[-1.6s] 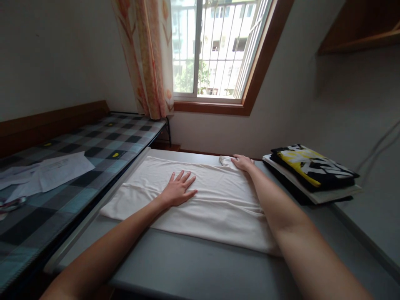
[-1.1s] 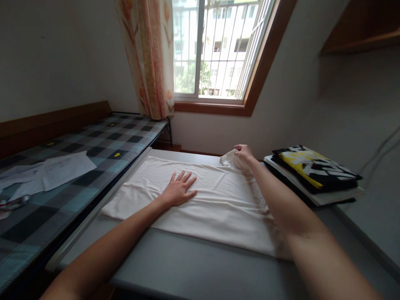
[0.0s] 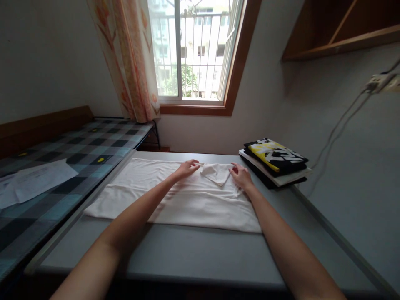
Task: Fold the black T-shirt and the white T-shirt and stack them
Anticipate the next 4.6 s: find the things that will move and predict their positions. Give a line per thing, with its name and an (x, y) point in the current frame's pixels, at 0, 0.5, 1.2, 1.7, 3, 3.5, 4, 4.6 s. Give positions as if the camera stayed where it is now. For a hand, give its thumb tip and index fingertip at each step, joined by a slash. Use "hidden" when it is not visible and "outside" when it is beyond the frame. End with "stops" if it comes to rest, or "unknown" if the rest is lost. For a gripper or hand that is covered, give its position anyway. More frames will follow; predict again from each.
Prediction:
white T-shirt: (178, 190) (177, 191) (178, 190) (179, 191) (181, 190) (181, 190) (185, 191) (183, 183)
left hand: (199, 166)/(199, 164) (206, 166)/(207, 166) (206, 168)/(206, 165) (202, 175)/(209, 168) (204, 169)/(203, 162) (148, 162)/(149, 159) (139, 160)/(140, 161) (128, 165)/(128, 167)
right hand: (230, 169)/(230, 164) (229, 170)/(229, 164) (220, 179)/(223, 181) (220, 177)/(222, 181) unknown

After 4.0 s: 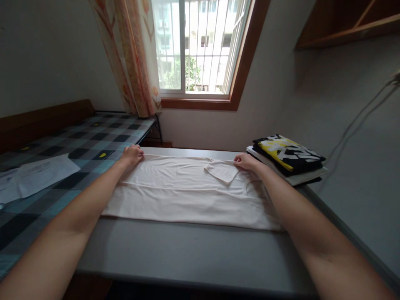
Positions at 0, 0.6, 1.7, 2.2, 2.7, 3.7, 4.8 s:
white T-shirt: (191, 189) (188, 181) stops
left hand: (142, 156)/(143, 157) (130, 161)/(130, 163) (132, 180)/(125, 182) (164, 180)/(165, 172) (152, 175)/(138, 167) (127, 173)/(124, 173) (126, 172)/(125, 168)
right hand: (235, 164)/(234, 164) (247, 171)/(245, 172) (247, 179)/(242, 179) (197, 185)/(196, 174) (209, 179)/(211, 169) unknown

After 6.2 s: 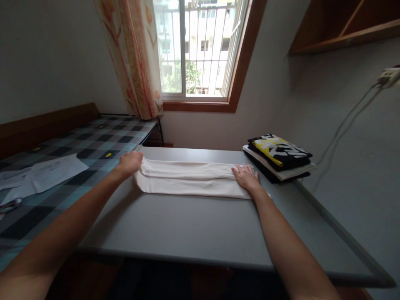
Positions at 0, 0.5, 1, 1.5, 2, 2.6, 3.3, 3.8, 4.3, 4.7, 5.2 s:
white T-shirt: (193, 178) (207, 179) (208, 179) (208, 180) (208, 179) (207, 179) stops
left hand: (140, 163)/(141, 163) (188, 176)/(187, 175) (188, 172)/(188, 170) (188, 175)/(190, 175) (191, 174)/(192, 175) (191, 174)/(193, 169) (181, 180)/(177, 168) (195, 180)/(195, 168) (196, 177)/(198, 168) (194, 174)/(197, 168) (192, 173)/(192, 165)

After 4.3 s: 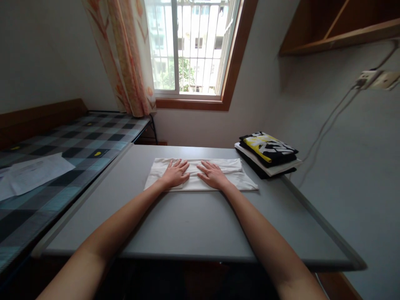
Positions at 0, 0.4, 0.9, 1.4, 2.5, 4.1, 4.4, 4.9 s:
white T-shirt: (199, 175) (199, 175) (199, 174) (199, 175) (185, 175) stops
left hand: (189, 174)/(191, 165) (187, 172)/(190, 166) (184, 171)/(185, 163) (185, 171)/(186, 165) (185, 171)/(186, 166) (189, 157)/(186, 155) (190, 160)/(191, 156) (192, 171)/(190, 163)
right hand: (198, 174)/(197, 166) (211, 164)/(211, 161) (236, 166)/(245, 171) (236, 167)/(241, 167) (207, 169)/(208, 169) (190, 188)/(187, 191) (198, 170)/(194, 169) (199, 177)/(200, 167)

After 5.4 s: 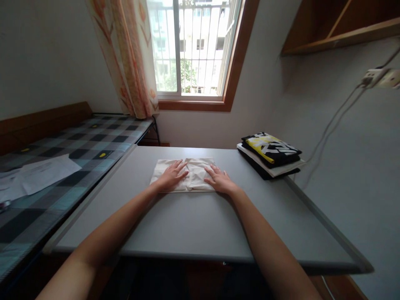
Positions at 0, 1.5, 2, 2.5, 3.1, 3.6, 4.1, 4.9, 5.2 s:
white T-shirt: (188, 175) (202, 172) (188, 172) (185, 174) (180, 185) (181, 187) (181, 188) (191, 164) (190, 166)
left hand: (187, 173)/(187, 164) (179, 165)/(179, 165) (181, 175)/(181, 163) (176, 174)/(176, 165) (175, 171)/(174, 172) (174, 175)/(172, 175) (170, 179)/(168, 174) (172, 171)/(176, 172) (179, 177)/(179, 172)
right hand: (204, 179)/(204, 168) (218, 155)/(221, 148) (195, 169)/(196, 163) (190, 177)/(190, 168) (196, 170)/(195, 172) (197, 172)/(198, 172) (197, 171)/(198, 169) (210, 176)/(205, 173) (201, 171)/(204, 173)

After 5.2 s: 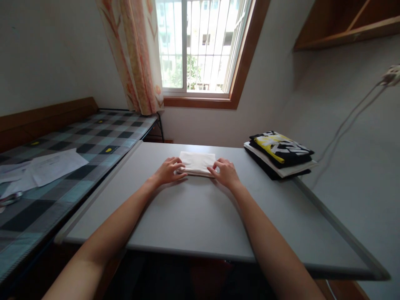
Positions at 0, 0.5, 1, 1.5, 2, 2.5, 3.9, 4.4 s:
white T-shirt: (198, 163) (198, 164) (198, 163) (202, 170) (197, 178) (197, 177) (198, 175) (198, 165)
left hand: (185, 174)/(186, 169) (187, 177)/(190, 164) (177, 171)/(182, 170) (181, 154)/(182, 153) (197, 175)/(199, 166) (190, 171)/(189, 163) (197, 192)/(204, 179) (189, 171)/(190, 166)
right hand: (208, 168)/(211, 171) (203, 176)/(203, 175) (216, 176)/(212, 171) (221, 156)/(218, 154) (199, 174)/(198, 164) (209, 168)/(207, 163) (207, 168)/(206, 164) (195, 180)/(197, 186)

